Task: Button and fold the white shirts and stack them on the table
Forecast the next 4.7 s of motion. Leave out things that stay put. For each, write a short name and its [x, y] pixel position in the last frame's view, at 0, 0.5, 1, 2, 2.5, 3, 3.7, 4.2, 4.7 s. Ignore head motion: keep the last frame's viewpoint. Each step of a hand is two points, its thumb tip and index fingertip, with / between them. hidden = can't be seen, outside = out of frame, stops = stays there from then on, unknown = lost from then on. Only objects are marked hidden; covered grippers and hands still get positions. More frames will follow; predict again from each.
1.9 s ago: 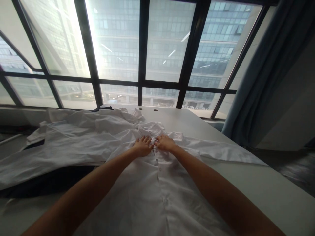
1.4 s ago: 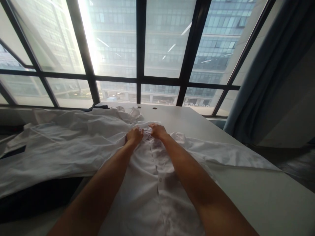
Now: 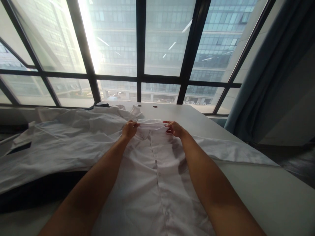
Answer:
right hand: [166, 127]/[163, 122] [167, 127]/[164, 121] [166, 127]/[165, 120] [164, 127]/[165, 124] [165, 123]/[167, 120] [159, 126]/[161, 125] [162, 125]/[163, 129] [163, 125]/[162, 126] [165, 123]/[164, 124]

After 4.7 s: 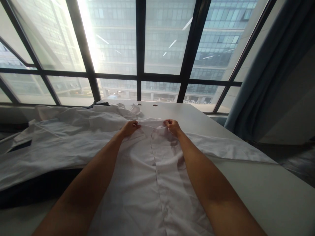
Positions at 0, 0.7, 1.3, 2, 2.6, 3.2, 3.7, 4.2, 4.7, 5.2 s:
white long-sleeved button-up shirt: [156, 169] [156, 169] [155, 169] [156, 169] [156, 168] [155, 170] [153, 168] [153, 171] [155, 176] [155, 175]
left hand: [141, 126]/[138, 127] [142, 126]/[143, 120] [143, 122]/[145, 119] [137, 121]/[140, 120] [145, 130]/[143, 128] [147, 133]/[144, 127] [145, 133]/[144, 127] [137, 139]/[134, 132] [113, 134]/[112, 134] [116, 137]/[116, 132]
right hand: [164, 122]/[163, 122] [148, 130]/[151, 133] [151, 128]/[152, 131] [162, 126]/[159, 126] [158, 128]/[158, 126] [153, 132]/[153, 126] [183, 131]/[187, 128] [218, 143]/[226, 143] unknown

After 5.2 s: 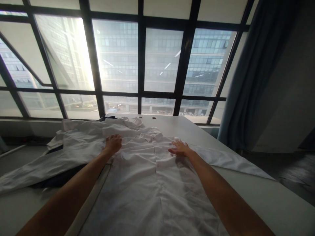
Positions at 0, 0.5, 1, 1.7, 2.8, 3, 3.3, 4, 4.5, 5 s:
white long-sleeved button-up shirt: [156, 172] [157, 177] [158, 182] [157, 180] [158, 181] [158, 181] [158, 182] [159, 184] [156, 172] [157, 164]
left hand: [126, 142]/[126, 139] [148, 158]/[148, 149] [153, 160]/[154, 158] [155, 152]/[154, 158] [158, 152]/[155, 158] [158, 152]/[155, 158] [157, 153]/[155, 156] [158, 160]/[158, 153] [147, 148]/[144, 142] [146, 143]/[143, 137]
right hand: [169, 149]/[172, 142] [155, 153]/[158, 150] [157, 155]/[158, 154] [158, 153]/[156, 155] [156, 155]/[155, 154] [156, 154]/[155, 154] [157, 153]/[156, 154] [158, 154]/[159, 148] [158, 147]/[161, 139] [158, 142]/[162, 137]

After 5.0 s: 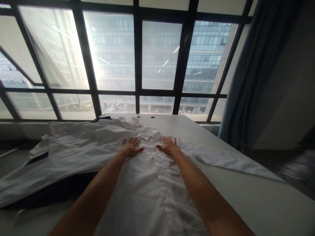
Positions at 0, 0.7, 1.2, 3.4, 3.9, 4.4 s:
white long-sleeved button-up shirt: [156, 172] [158, 216] [158, 216] [157, 220] [159, 215] [160, 232]
left hand: [144, 147]/[141, 140] [156, 202]/[153, 174] unknown
right hand: [157, 145]/[161, 139] [155, 191]/[160, 165] [159, 190]/[163, 167] [151, 173]/[152, 165] [154, 171]/[154, 166] [154, 169]/[154, 167]

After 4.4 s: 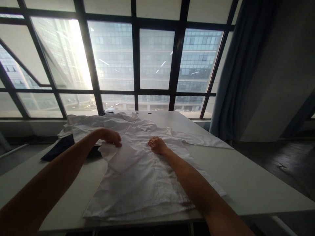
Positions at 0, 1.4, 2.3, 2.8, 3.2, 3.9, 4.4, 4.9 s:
left hand: [120, 149]/[118, 146] [134, 141]/[132, 137] [127, 135]/[124, 136] [128, 135]/[126, 137] [130, 132]/[129, 130] [136, 135]/[133, 131] stops
right hand: [148, 142]/[148, 142] [164, 183]/[154, 167] [157, 162]/[156, 157] [161, 171]/[162, 164] [156, 163]/[155, 154] [153, 139]/[156, 135] [189, 131]/[195, 132] unknown

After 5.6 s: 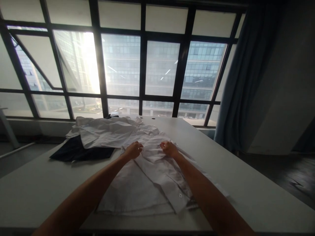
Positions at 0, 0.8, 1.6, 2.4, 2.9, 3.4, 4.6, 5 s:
white long-sleeved button-up shirt: [154, 167] [155, 167] [152, 168] [153, 168] [154, 168] [153, 168] [151, 161] [151, 161]
left hand: [141, 149]/[143, 148] [144, 150]/[149, 145] [145, 152]/[143, 153] [132, 167]/[138, 165] [133, 181]/[130, 180] [146, 188]/[157, 168] [144, 141]/[144, 137] [139, 138]/[138, 135]
right hand: [160, 144]/[160, 146] [172, 145]/[169, 143] [171, 148]/[169, 147] [171, 148]/[170, 146] [177, 146]/[176, 146] [171, 146]/[171, 144] [163, 137]/[164, 134] [160, 137]/[159, 134]

